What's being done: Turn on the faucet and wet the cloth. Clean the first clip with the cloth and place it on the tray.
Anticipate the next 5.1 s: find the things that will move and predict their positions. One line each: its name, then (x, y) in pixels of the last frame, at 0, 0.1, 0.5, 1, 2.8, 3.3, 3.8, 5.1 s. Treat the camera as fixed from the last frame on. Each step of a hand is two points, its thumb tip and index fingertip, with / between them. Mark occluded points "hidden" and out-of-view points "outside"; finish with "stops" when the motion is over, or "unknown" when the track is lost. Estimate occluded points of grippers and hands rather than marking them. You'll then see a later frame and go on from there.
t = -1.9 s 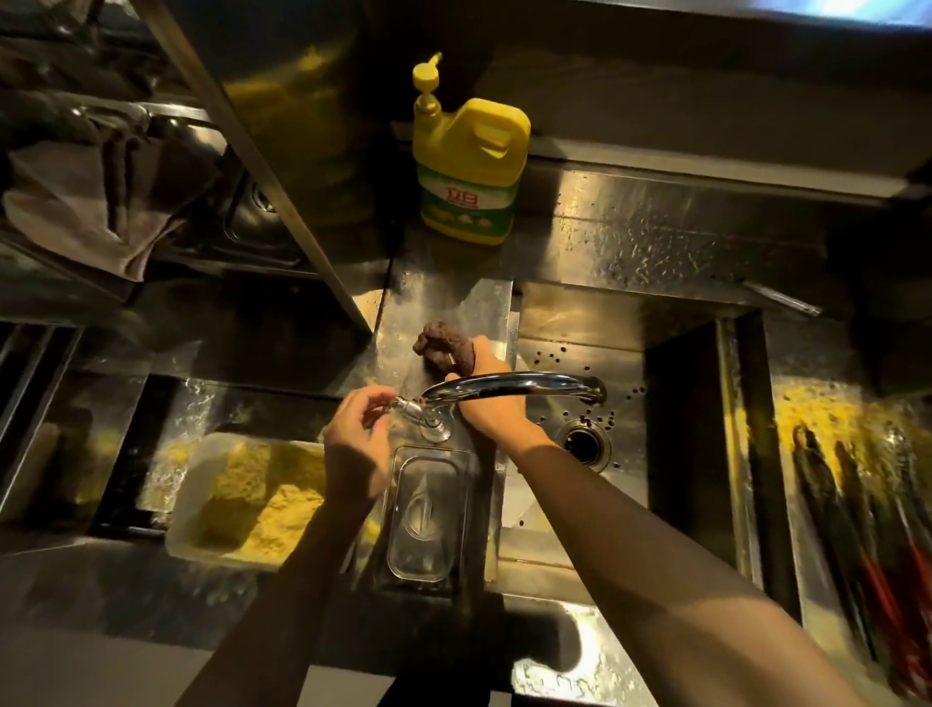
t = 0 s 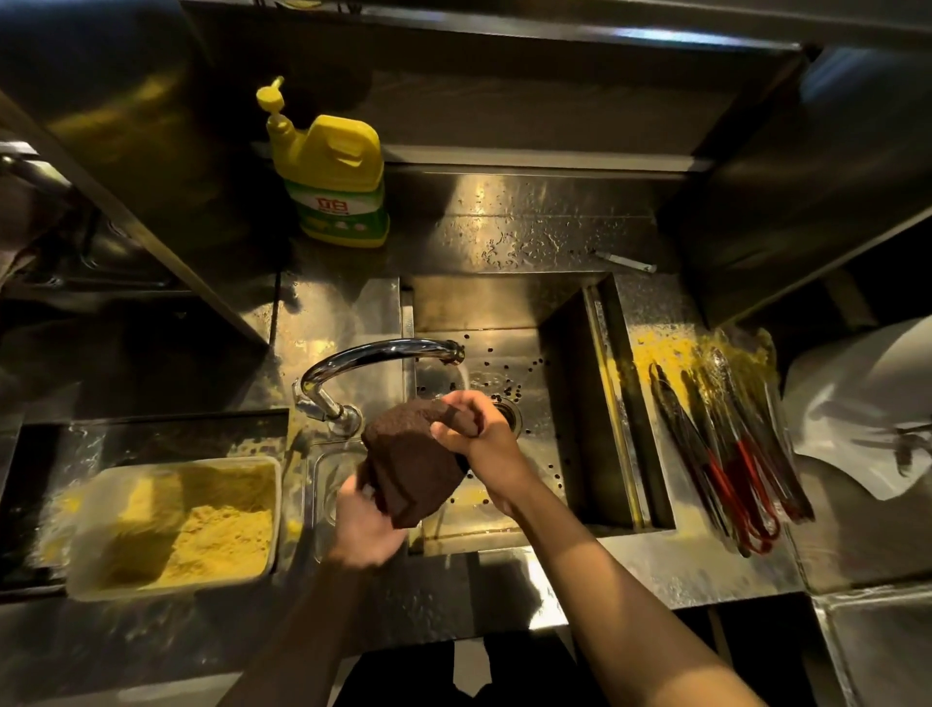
brown cloth: (412, 459) (412, 462) (456, 454) (587, 463) hidden (471, 444) (446, 406) (439, 409)
all-steel tongs: hidden hidden hidden hidden (627, 363) (527, 407) (484, 407) (489, 402)
right hand: (433, 428)/(440, 405) (427, 434)/(437, 410) (470, 409)/(481, 394) (640, 408)/(634, 403) (664, 405)/(661, 439) (573, 436)/(572, 464) (509, 426)/(520, 436) (528, 420)/(541, 443)

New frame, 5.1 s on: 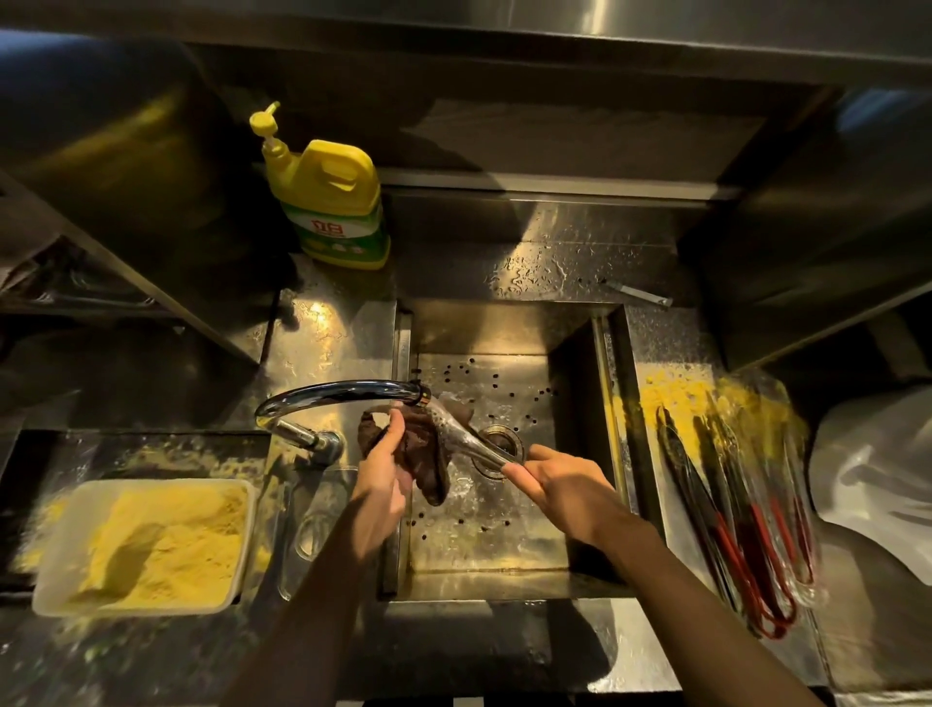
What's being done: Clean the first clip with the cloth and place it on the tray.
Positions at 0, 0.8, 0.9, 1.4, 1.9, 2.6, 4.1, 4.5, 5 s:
brown cloth: (415, 446) (403, 454) (405, 456) (410, 447) (418, 449) (418, 436) (414, 452) (496, 463) (596, 461)
all-steel tongs: (469, 442) (455, 441) (448, 440) (429, 453) (428, 446) (444, 447) (494, 424) (546, 403) (670, 386)
left hand: (407, 413)/(423, 430) (382, 434)/(399, 421) (386, 433)/(406, 429) (418, 406)/(417, 423) (422, 425)/(422, 427) (409, 441)/(417, 440) (420, 414)/(422, 443) (508, 430)/(507, 437) (615, 417)/(597, 417)
right hand: (507, 466)/(523, 490) (486, 465)/(499, 492) (482, 468)/(497, 494) (466, 482)/(481, 513) (469, 469)/(487, 500) (484, 469)/(514, 502) (518, 452)/(548, 489) (557, 443)/(563, 454) (684, 437)/(674, 458)

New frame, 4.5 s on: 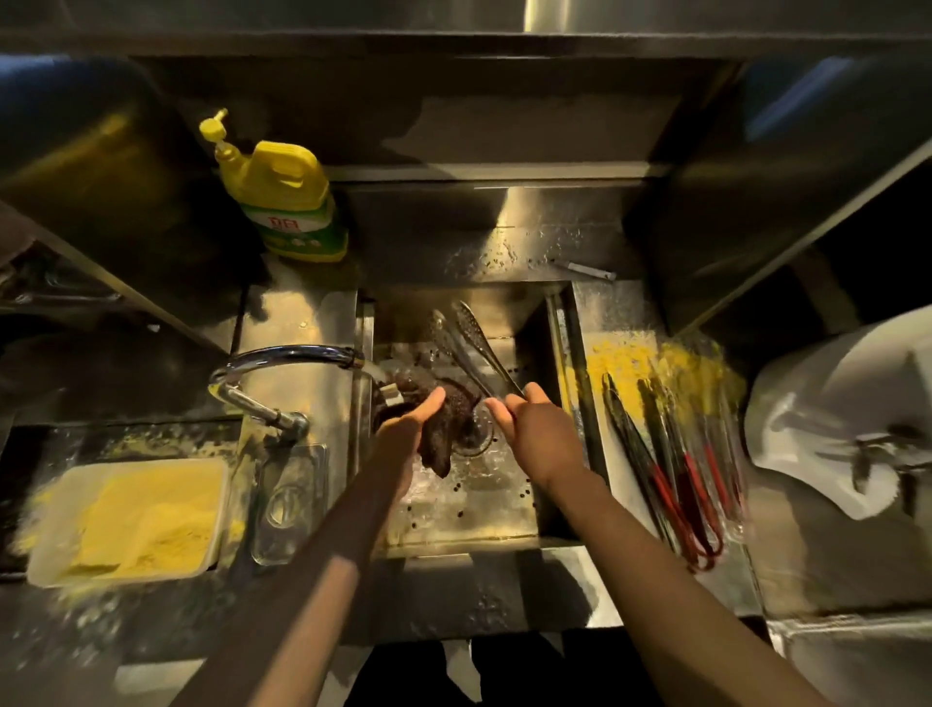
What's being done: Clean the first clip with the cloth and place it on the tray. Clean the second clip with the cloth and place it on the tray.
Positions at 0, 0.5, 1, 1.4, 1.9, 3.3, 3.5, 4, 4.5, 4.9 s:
brown cloth: (437, 423) (511, 407) (665, 427) outside outside hidden hidden outside (870, 582) (697, 524)
all-steel tongs: (484, 367) (573, 336) (804, 395) outside hidden hidden hidden hidden hidden hidden
left hand: (445, 392)/(448, 400) (521, 365)/(514, 370) (726, 409)/(689, 406) outside outside unknown
right hand: (491, 402)/(503, 414) (583, 379)/(585, 403) (800, 465)/(788, 514) outside unknown

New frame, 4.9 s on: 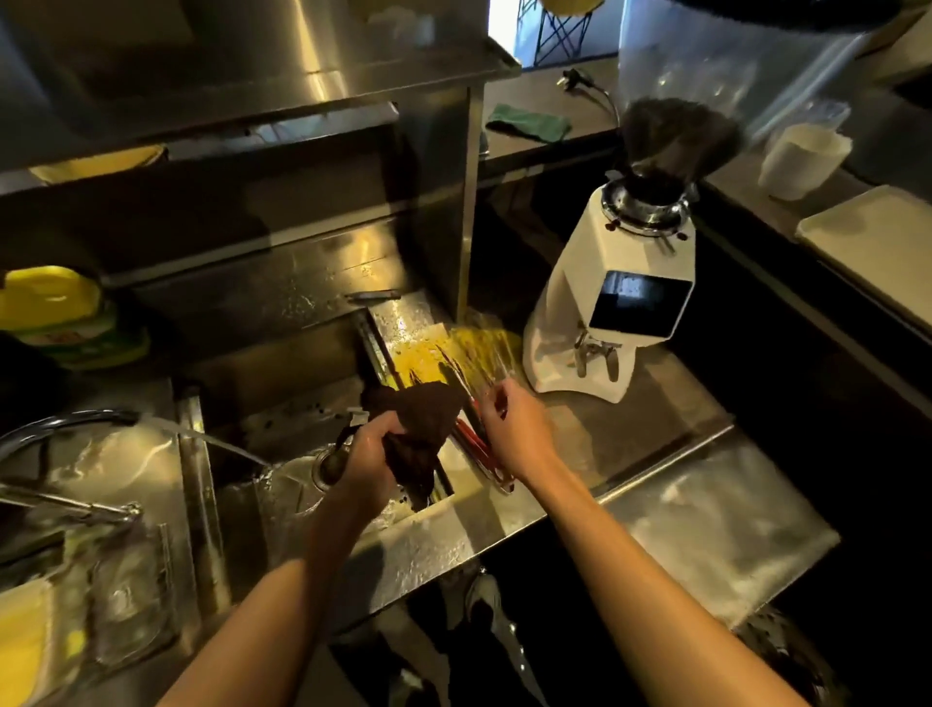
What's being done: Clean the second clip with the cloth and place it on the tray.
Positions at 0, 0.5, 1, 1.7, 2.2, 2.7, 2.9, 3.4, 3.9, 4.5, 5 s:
brown cloth: (417, 427) (406, 409) (375, 406) (215, 452) (191, 457) (191, 467) (190, 468) (182, 477) (177, 464) (202, 464) (196, 461)
red-handled steel tongs: (473, 427) (475, 421) (462, 402) (287, 442) (235, 459) (254, 454) (249, 453) (256, 462) (231, 445) (190, 469) (207, 458)
left hand: (409, 425)/(440, 417) (401, 410)/(408, 408) (369, 413)/(373, 404) (191, 454)/(210, 441) (171, 436)/(190, 440) (190, 444)/(197, 453) (193, 449)/(207, 452) (179, 452)/(176, 482) (189, 470)/(177, 460) (197, 449)/(213, 456) (197, 469)/(197, 462)
right hand: (481, 393)/(487, 409) (466, 401)/(472, 385) (477, 390)/(471, 378) (313, 431)/(309, 442) (216, 456)/(241, 456) (245, 449)/(268, 440) (238, 449)/(263, 446) (264, 461)/(281, 446) (230, 457)/(247, 425) (207, 471)/(227, 448) (229, 458)/(233, 451)

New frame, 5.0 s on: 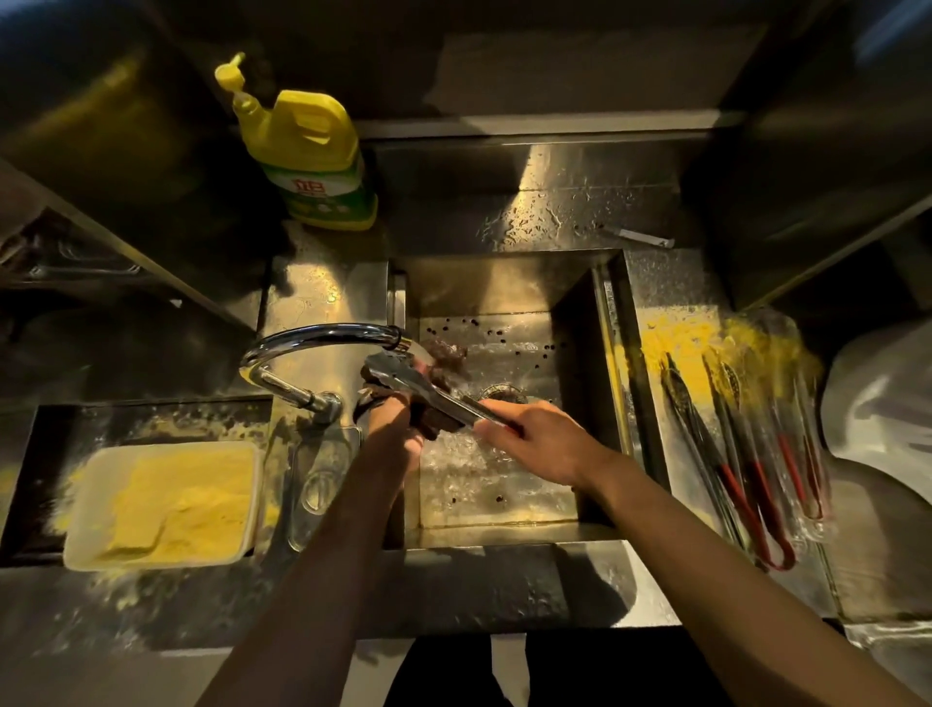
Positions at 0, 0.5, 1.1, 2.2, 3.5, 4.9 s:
brown cloth: (422, 391) (423, 393) (420, 392) (444, 403) outside hidden
red-handled steel tongs: (440, 398) (455, 403) (489, 392) (526, 382) outside hidden
left hand: (420, 399)/(423, 394) (419, 397)/(424, 395) (414, 360)/(428, 364) (462, 379)/(461, 380) outside unknown
right hand: (477, 419)/(469, 400) (493, 424)/(484, 410) (511, 417)/(508, 400) (538, 413)/(539, 392) outside unknown

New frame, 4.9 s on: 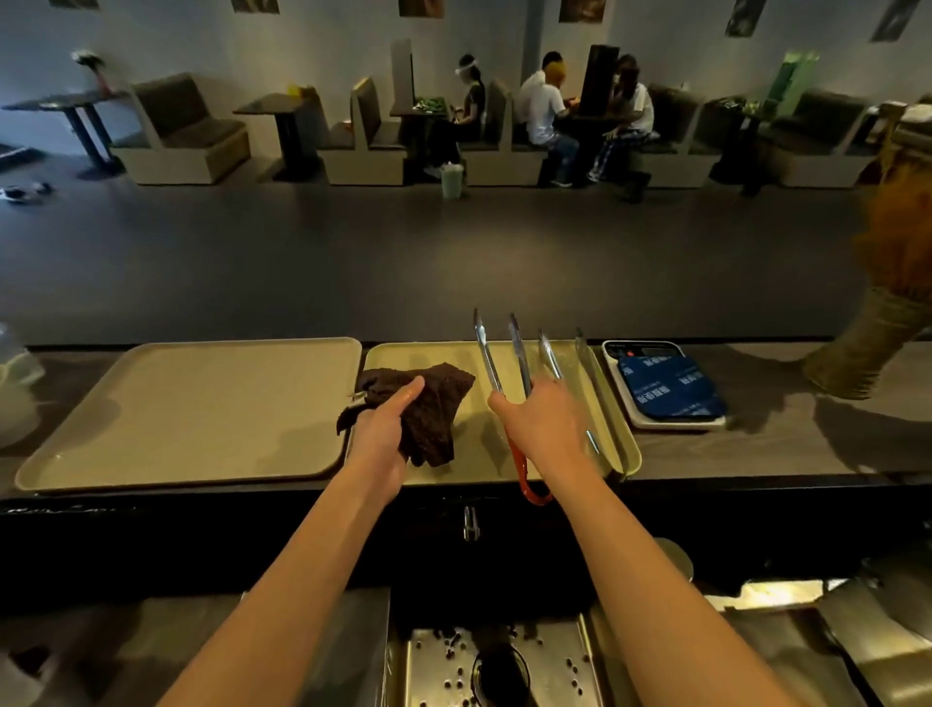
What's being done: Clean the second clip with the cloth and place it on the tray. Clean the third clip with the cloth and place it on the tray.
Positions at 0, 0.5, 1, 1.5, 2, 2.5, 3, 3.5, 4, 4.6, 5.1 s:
brown cloth: (418, 408) (414, 418) (213, 532) outside outside outside outside hidden hidden hidden hidden
red-handled steel tongs: (514, 404) (505, 407) (485, 440) hidden hidden hidden hidden hidden hidden hidden hidden
left hand: (423, 382)/(424, 384) (419, 392)/(419, 393) (210, 498)/(234, 492) outside unknown
right hand: (495, 389)/(525, 399) (476, 388)/(534, 382) (295, 468)/(307, 485) outside outside outside outside unknown

